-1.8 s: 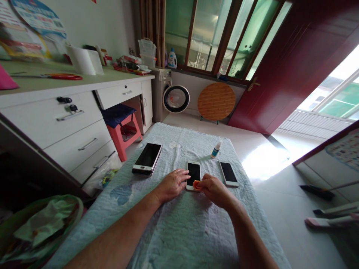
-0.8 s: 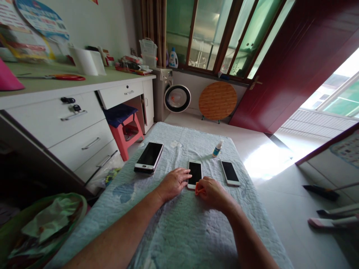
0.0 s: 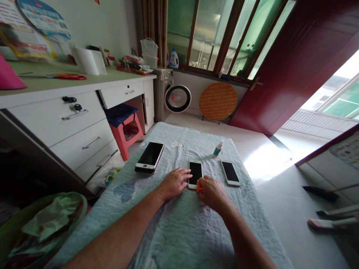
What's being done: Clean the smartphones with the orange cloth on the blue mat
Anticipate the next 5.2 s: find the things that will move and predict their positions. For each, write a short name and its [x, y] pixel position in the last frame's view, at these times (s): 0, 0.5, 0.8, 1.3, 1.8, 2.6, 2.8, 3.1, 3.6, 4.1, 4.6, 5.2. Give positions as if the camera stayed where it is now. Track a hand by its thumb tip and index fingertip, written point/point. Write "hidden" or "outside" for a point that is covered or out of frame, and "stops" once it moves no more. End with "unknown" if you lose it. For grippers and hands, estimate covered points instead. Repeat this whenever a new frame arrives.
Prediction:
orange cloth: [199, 186] [187, 184] [198, 185] [189, 183] [200, 185] [202, 169] [203, 166] [206, 170] [209, 170] [209, 182] [209, 183] [206, 180]
left hand: [187, 184]/[194, 177] [188, 183]/[194, 177] [187, 184]/[194, 177] [189, 184]/[194, 178] [187, 185]/[194, 178] [196, 191]/[192, 171] [195, 190]/[192, 172] [195, 196]/[192, 173] [198, 194]/[192, 172] [196, 193]/[192, 173] [197, 193]/[192, 173] [198, 187]/[193, 173]
right hand: [201, 188]/[199, 190] [190, 186]/[189, 186] [200, 187]/[199, 189] [192, 186]/[191, 187] [202, 186]/[201, 189] [202, 174]/[200, 176] [202, 171]/[201, 174] [205, 173]/[205, 179] [208, 171]/[208, 175] [207, 175]/[207, 176] [206, 175]/[207, 178] [206, 171]/[201, 168]

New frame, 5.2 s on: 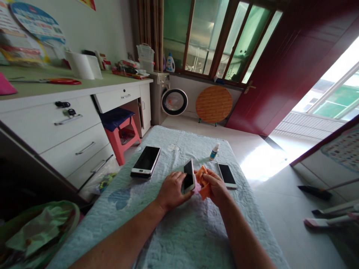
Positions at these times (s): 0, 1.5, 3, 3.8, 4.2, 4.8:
orange cloth: [203, 183] [196, 173] [189, 176] [191, 172] [191, 179] [199, 170]
left hand: [195, 191]/[190, 177] [184, 189]/[185, 174] [194, 190]/[190, 184] [193, 193]/[191, 186] [195, 192]/[192, 183] [189, 191]/[190, 184]
right hand: [202, 175]/[197, 172] [197, 175]/[195, 176] [193, 180]/[187, 178] [193, 176]/[189, 173] [194, 183]/[190, 181] [199, 175]/[196, 176]

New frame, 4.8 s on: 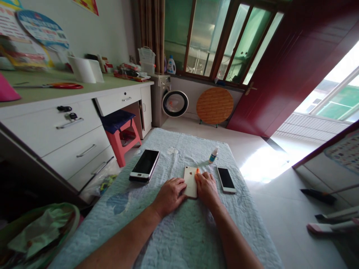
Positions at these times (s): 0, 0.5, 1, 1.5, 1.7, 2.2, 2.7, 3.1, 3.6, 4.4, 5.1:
orange cloth: [197, 174] [192, 174] [186, 175] [186, 165] [184, 164] [193, 165] [187, 164] [188, 164] [194, 165] [199, 183] [199, 181]
right hand: [198, 179]/[194, 180] [193, 183]/[190, 182] [188, 181]/[185, 181] [186, 169]/[185, 170] [185, 168]/[184, 168] [194, 165]/[193, 168] [189, 164]/[187, 166] [190, 164]/[188, 166] [194, 166]/[194, 167] [200, 182]/[197, 184] [199, 181]/[198, 184]

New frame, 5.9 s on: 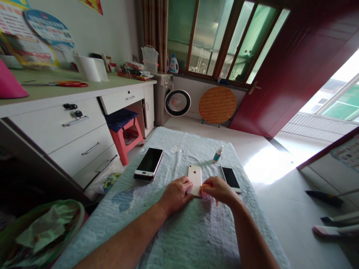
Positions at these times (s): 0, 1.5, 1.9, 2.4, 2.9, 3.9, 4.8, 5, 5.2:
orange cloth: [204, 188] [193, 168] [198, 167] [191, 164] [190, 164] [189, 165] [196, 164] [190, 165] [189, 167]
right hand: [205, 188]/[204, 193] [193, 174]/[190, 173] [198, 171]/[195, 168] [191, 173]/[189, 168] [190, 173]/[188, 167] [190, 173]/[187, 167] [195, 172]/[194, 163] [192, 172]/[189, 165] [190, 174]/[186, 169]

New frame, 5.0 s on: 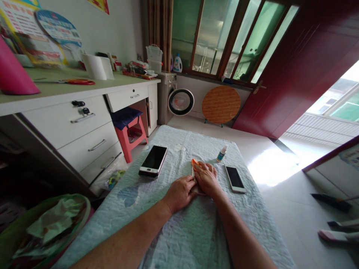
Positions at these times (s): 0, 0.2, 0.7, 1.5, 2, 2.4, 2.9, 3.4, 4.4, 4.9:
orange cloth: [194, 163] [192, 165] [201, 165] [200, 166] [190, 173] [191, 164] [191, 161] [190, 175] [196, 177] [195, 178]
left hand: [197, 193]/[199, 188] [199, 192]/[200, 186] [196, 193]/[198, 188] [195, 192]/[195, 191] [198, 191]/[198, 191] [197, 191]/[196, 193] [202, 192]/[199, 192] [200, 191]/[198, 190] [197, 190]/[197, 182] [196, 191]/[198, 171]
right hand: [196, 171]/[193, 163] [194, 172]/[190, 167] [201, 169]/[199, 168] [200, 172]/[197, 168] [190, 178]/[187, 175] [193, 173]/[190, 166] [192, 169]/[189, 165] [189, 184]/[187, 178] [192, 185]/[188, 186] [196, 182]/[190, 180]

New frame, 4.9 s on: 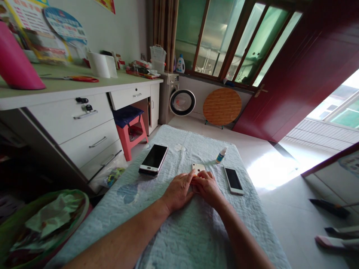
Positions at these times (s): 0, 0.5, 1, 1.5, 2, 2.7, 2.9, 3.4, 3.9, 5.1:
orange cloth: [195, 178] [202, 169] [199, 167] [203, 167] [196, 177] [200, 171] [200, 173] [194, 185] [202, 167] [203, 174]
left hand: [195, 191]/[197, 171] [196, 193]/[198, 188] [200, 193]/[198, 190] [198, 191]/[197, 191] [198, 189]/[197, 188] [195, 192]/[198, 179] [197, 192]/[197, 184] [197, 191]/[196, 178] [195, 193]/[197, 183] [195, 193]/[197, 184]
right hand: [195, 182]/[189, 180] [202, 174]/[199, 171] [199, 173]/[196, 167] [204, 173]/[200, 168] [197, 182]/[194, 182] [201, 178]/[198, 171] [200, 178]/[196, 176] [195, 187]/[193, 192] [203, 175]/[201, 167] [203, 178]/[200, 177]

